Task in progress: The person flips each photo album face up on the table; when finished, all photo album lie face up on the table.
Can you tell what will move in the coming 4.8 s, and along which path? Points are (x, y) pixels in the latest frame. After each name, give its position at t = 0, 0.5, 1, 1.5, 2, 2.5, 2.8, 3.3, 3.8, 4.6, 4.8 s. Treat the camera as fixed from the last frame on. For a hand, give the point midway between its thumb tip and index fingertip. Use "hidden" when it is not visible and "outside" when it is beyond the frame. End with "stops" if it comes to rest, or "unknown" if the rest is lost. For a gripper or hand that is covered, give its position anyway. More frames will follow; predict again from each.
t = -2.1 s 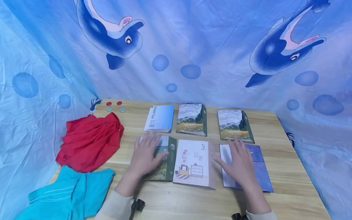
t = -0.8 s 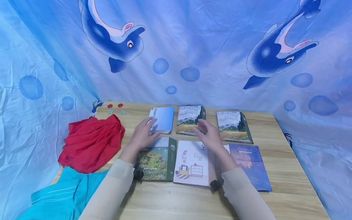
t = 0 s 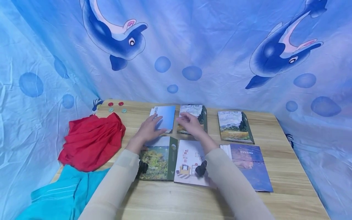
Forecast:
blue Polaroid photo album: (163, 119) (162, 118) (163, 118) (162, 117) (162, 115) (169, 113) (170, 112) (168, 111) (166, 112) (161, 116) (161, 117)
right hand: (175, 117) (170, 125) (165, 128) (165, 127) (166, 124) (168, 120) (167, 119) (167, 118) (165, 123) (162, 129) (162, 129)

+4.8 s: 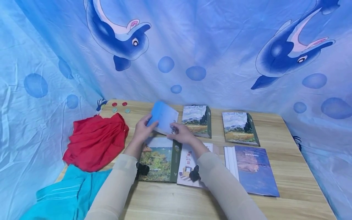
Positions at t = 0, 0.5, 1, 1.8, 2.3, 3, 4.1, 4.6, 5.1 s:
wheat field painting photo album: (197, 120) (197, 120) (197, 120) (197, 120) (197, 120) (197, 120) (198, 119) (200, 118) (203, 116)
right hand: (165, 130) (167, 125) (168, 125) (192, 115) (204, 120) (207, 126) (207, 124) (207, 122) (204, 122)

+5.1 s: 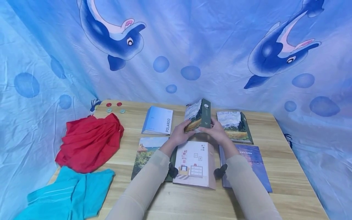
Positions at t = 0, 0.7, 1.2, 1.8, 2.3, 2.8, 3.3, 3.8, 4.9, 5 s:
wheat field painting photo album: (198, 116) (200, 112) (199, 112) (196, 113) (193, 114) (193, 116) (194, 120) stops
left hand: (191, 126) (194, 122) (192, 122) (191, 119) (185, 119) (182, 122) (181, 126) (184, 125) (193, 124) (196, 124)
right hand: (199, 121) (198, 120) (197, 120) (194, 127) (196, 129) (198, 130) (200, 129) (199, 132) (214, 123) (218, 122)

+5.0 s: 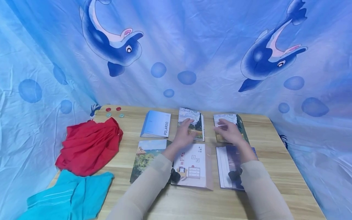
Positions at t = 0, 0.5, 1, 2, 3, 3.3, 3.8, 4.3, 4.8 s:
wheat field painting photo album: (231, 128) (231, 128) (231, 128) (229, 128) (230, 124) (231, 123) (230, 122) (231, 118) (231, 118)
left hand: (193, 126) (206, 131) (217, 134) (219, 136) (220, 136) (221, 135) (224, 133) (227, 131) (225, 127)
right hand: (214, 124) (230, 124) (240, 127) (244, 131) (238, 127) (239, 125) (241, 122) (239, 119) (236, 117)

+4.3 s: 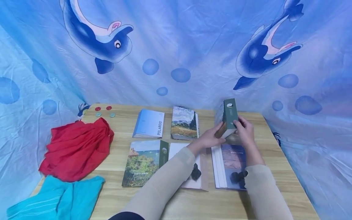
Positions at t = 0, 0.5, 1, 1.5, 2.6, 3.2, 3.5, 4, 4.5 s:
wheat field painting photo album: (227, 117) (227, 117) (220, 118) (218, 119) (225, 127) stops
left hand: (222, 130) (221, 126) (215, 123) (210, 123) (214, 131) (210, 129) (200, 129) (184, 134) (165, 146)
right hand: (234, 117) (231, 116) (223, 121) (221, 127) (234, 129) (220, 125) (213, 126) (199, 131) (187, 138)

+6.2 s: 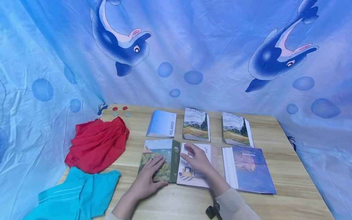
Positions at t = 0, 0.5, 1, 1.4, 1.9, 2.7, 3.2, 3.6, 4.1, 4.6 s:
green garden painting photo album: (159, 161) (159, 158) (160, 157) (166, 156) (171, 154) (168, 152) (160, 151) (156, 152) (157, 154) (156, 155)
left hand: (163, 172) (160, 171) (157, 169) (163, 169) (165, 167) (162, 162) (154, 160) (147, 160) (143, 162) (141, 163)
right hand: (179, 151) (176, 151) (168, 159) (173, 156) (179, 146) (170, 148) (163, 155) (163, 162) (165, 164) (165, 165)

